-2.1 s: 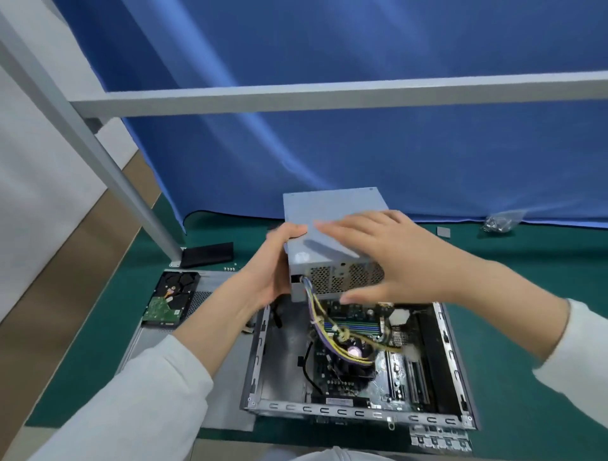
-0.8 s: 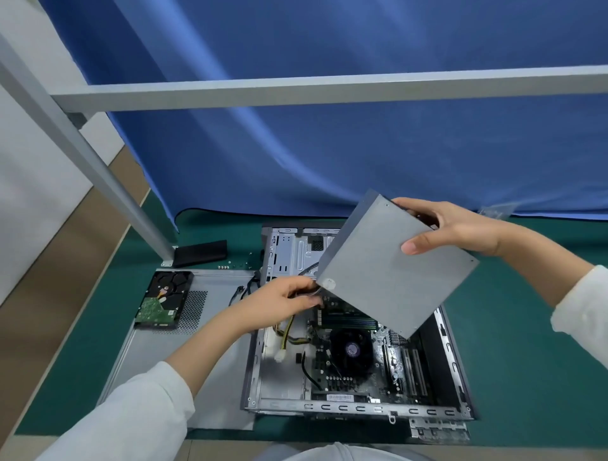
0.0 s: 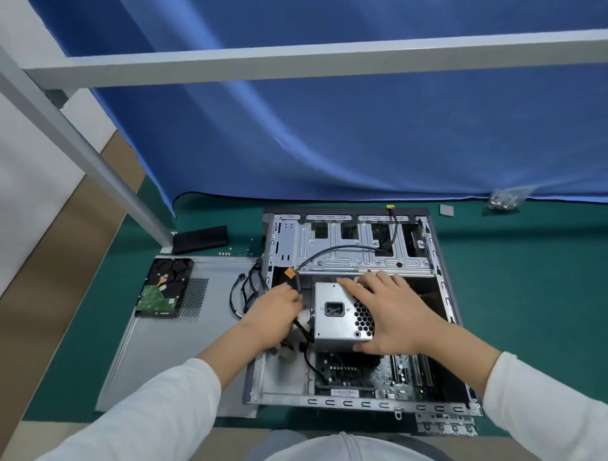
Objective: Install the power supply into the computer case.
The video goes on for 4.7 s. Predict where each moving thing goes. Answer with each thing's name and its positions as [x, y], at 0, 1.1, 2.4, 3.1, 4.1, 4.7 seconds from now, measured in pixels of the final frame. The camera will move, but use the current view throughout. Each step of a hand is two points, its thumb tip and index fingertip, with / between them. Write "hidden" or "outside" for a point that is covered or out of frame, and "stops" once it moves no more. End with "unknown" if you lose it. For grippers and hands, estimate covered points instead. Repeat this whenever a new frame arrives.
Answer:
slim silver screwdriver: hidden [336, 268] [286, 228] [357, 234] [426, 278] [421, 277]
small silver screw: hidden hidden hidden [333, 244] [402, 289] [398, 290]
left hand: [292, 310]/[305, 304] [319, 277]/[327, 285] [214, 253]/[217, 245] [332, 245]/[335, 241] [369, 274]/[372, 274] [370, 275]/[371, 273]
right hand: [349, 347]/[339, 272] [331, 268]/[337, 266] [290, 230]/[293, 230] [336, 249]/[342, 227] [417, 273]/[412, 281] [413, 272]/[409, 282]

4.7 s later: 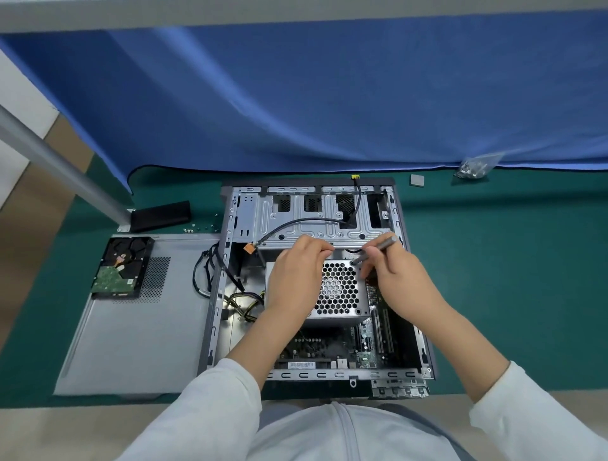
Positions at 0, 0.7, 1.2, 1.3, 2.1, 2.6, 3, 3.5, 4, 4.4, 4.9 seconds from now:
slim silver screwdriver: [375, 249] [379, 235] [380, 238] [377, 239] [362, 237] [365, 240] [360, 244] [359, 249] stops
left hand: [327, 249]/[330, 246] [353, 261]/[354, 237] [352, 263]/[354, 238] [352, 262]/[355, 238] [354, 263]/[355, 240] [355, 261]/[352, 249] [355, 260]/[355, 254] [366, 271]/[354, 251] stops
right hand: [368, 244]/[363, 254] [369, 230]/[365, 239] [369, 237]/[366, 243] [369, 236]/[367, 244] [352, 240]/[356, 248] [356, 245]/[359, 240] [364, 239]/[351, 240] [358, 240]/[360, 236] [360, 238]/[371, 236] [366, 234]/[354, 230] [370, 236]/[362, 224]

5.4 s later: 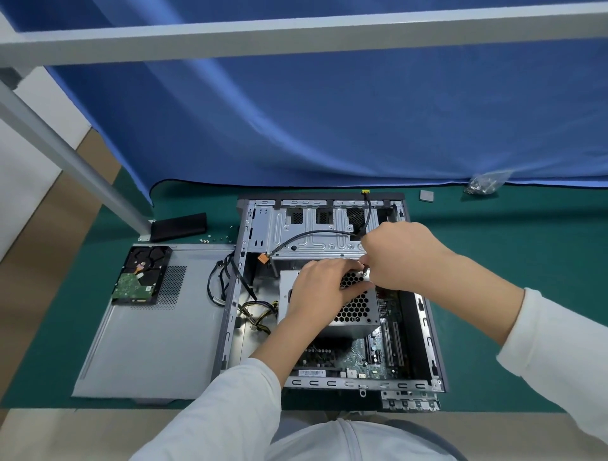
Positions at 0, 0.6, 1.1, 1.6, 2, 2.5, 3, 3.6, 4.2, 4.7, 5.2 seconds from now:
slim silver screwdriver: [366, 264] [367, 249] [292, 221] [263, 224] [262, 226] [258, 213] [321, 237] [349, 247] [327, 250] [319, 255] [318, 260]
small silver screw: hidden hidden hidden hidden hidden [211, 228] [286, 246] [314, 265] [314, 271] [320, 271] [322, 273]
left hand: [371, 279]/[362, 263] [363, 272]/[362, 257] [263, 228]/[272, 218] [192, 239]/[197, 237] [198, 240]/[201, 240] [209, 225]/[209, 223] [280, 249]/[282, 243] [311, 269]/[316, 261] [316, 274]/[322, 267] [324, 271]/[321, 263] [321, 273]/[321, 267]
right hand: [366, 254]/[380, 256] [360, 242]/[365, 238] [272, 209]/[269, 225] [264, 234]/[257, 223] [269, 232]/[256, 223] [243, 208]/[250, 216] [299, 242]/[308, 237] [329, 257]/[338, 254] [313, 263]/[314, 261] [321, 258]/[312, 261] [312, 254]/[316, 250]

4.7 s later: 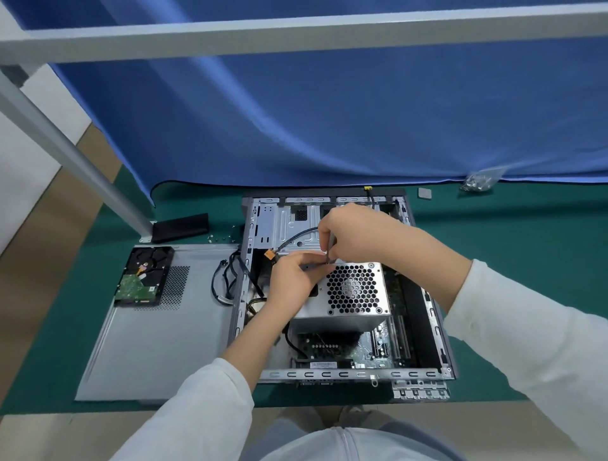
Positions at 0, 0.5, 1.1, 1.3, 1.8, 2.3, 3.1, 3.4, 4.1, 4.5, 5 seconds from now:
slim silver screwdriver: [331, 245] [329, 251] [331, 258] [331, 258] [333, 257] [328, 258] [330, 256] [329, 245] [260, 221] stops
left hand: [333, 263]/[330, 256] [330, 265]/[330, 259] [332, 269]/[329, 260] [332, 268]/[330, 259] [332, 268]/[331, 259] [332, 269]/[329, 261] [332, 269]/[330, 261] [324, 261]/[325, 258] [194, 244]/[198, 242] [206, 243]/[208, 241] [209, 237]/[209, 237]
right hand: [332, 249]/[324, 251] [323, 246]/[326, 242] [332, 241]/[344, 243] [331, 239]/[349, 245] [328, 240]/[352, 244] [324, 241]/[345, 242] [327, 242]/[341, 244] [320, 234]/[329, 237] [253, 229]/[258, 224] [256, 232]/[260, 231] [256, 229]/[258, 222]

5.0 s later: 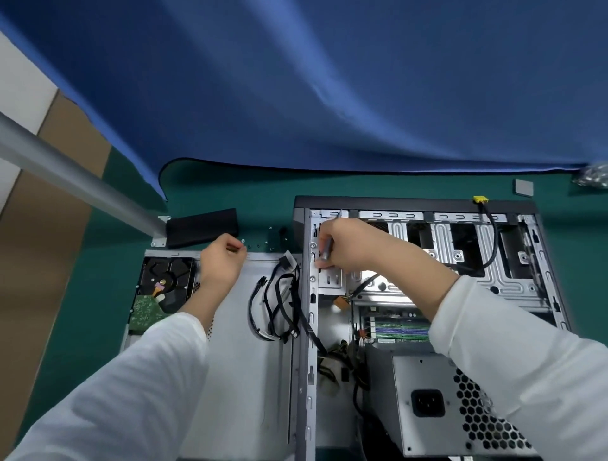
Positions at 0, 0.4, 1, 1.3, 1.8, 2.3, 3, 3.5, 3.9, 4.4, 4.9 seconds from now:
slim silver screwdriver: [326, 249] [398, 261] outside outside outside outside outside hidden hidden hidden hidden
small silver screw: [240, 246] [322, 258] [519, 381] [524, 406] [494, 440] [473, 434] [478, 459] outside [470, 447] [475, 453] [481, 460]
left hand: [242, 248]/[241, 248] [321, 268]/[326, 261] [557, 427]/[560, 405] outside/[556, 428] [497, 454]/outside [475, 450]/[478, 445] [487, 457]/[456, 401] [495, 448]/[461, 348] [491, 448]/[458, 343] [474, 448]/[475, 413] [476, 450]/[473, 381]
right hand: [317, 261]/[324, 256] [375, 239]/[353, 263] outside outside outside outside outside/[491, 447] [509, 455]/outside [504, 442]/[508, 423] outside [520, 451]/[511, 438]

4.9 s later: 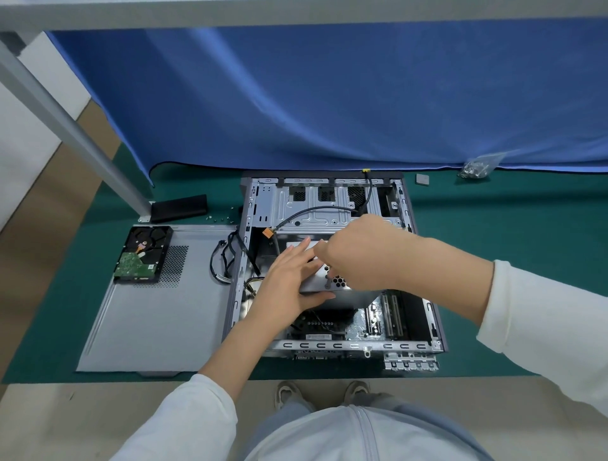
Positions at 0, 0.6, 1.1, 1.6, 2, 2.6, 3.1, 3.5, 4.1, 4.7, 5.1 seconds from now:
slim silver screwdriver: hidden hidden hidden [337, 252] [341, 225] [271, 185] [268, 194] [268, 193] [311, 192] [418, 256] [430, 268]
small silver screw: hidden hidden hidden hidden hidden hidden hidden [207, 223] [245, 203] [368, 252] [381, 264]
left hand: [335, 291]/[332, 250] [335, 291]/[334, 260] [333, 292]/[334, 262] [335, 279]/[332, 256] [314, 244]/[327, 234] [206, 232]/[211, 230] [206, 218]/[205, 217] [202, 222]/[203, 223] [238, 204]/[246, 201] [364, 255]/[361, 252] [378, 262]/[377, 261]
right hand: [335, 258]/[333, 255] [322, 254]/[342, 257] [327, 265]/[344, 262] [327, 251]/[334, 249] [314, 231]/[320, 236] [258, 188]/[264, 191] [257, 199]/[263, 198] [257, 198]/[262, 199] [295, 183]/[286, 192] [396, 254]/[407, 255] [408, 265]/[418, 266]

